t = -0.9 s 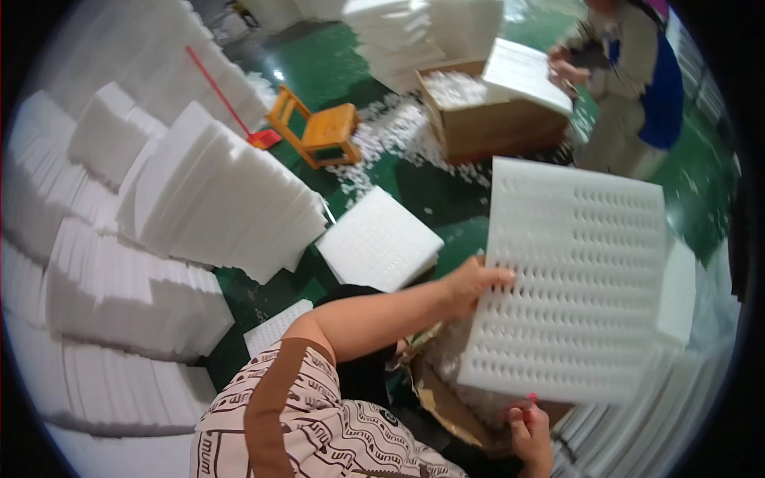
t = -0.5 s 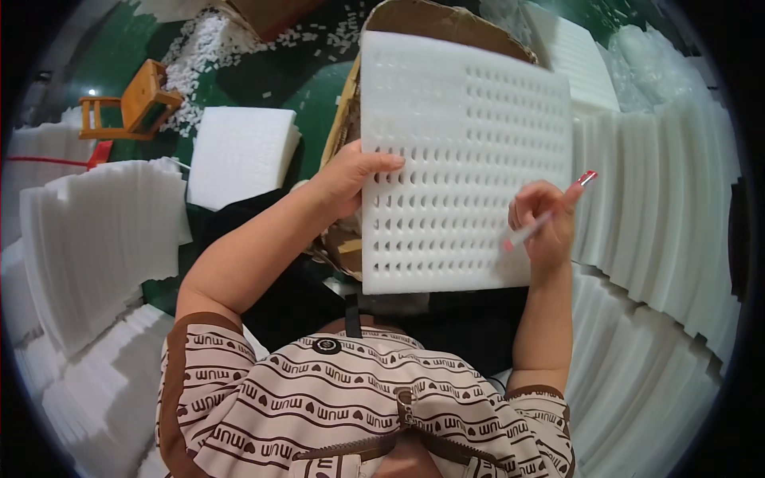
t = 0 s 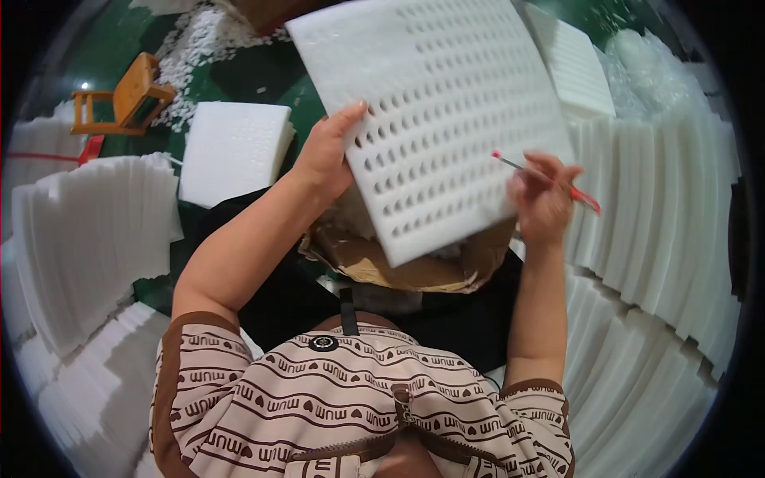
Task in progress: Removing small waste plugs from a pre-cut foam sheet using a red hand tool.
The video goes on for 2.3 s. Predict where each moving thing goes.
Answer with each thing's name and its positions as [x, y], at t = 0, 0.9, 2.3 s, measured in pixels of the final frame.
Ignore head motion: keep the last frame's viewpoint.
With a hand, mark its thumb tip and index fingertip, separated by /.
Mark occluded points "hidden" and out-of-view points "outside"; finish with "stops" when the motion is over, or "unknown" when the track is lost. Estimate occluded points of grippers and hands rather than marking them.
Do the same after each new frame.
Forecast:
white perforated foam sheet: [436, 119] [441, 103] [481, 171]
red pen-like tool: [547, 182] [602, 176] [535, 193]
left hand: [366, 111]/[380, 112] [337, 115]/[377, 101] [417, 194]/[416, 168]
right hand: [570, 163]/[525, 163] [593, 159]/[579, 151] [521, 168]/[511, 194]

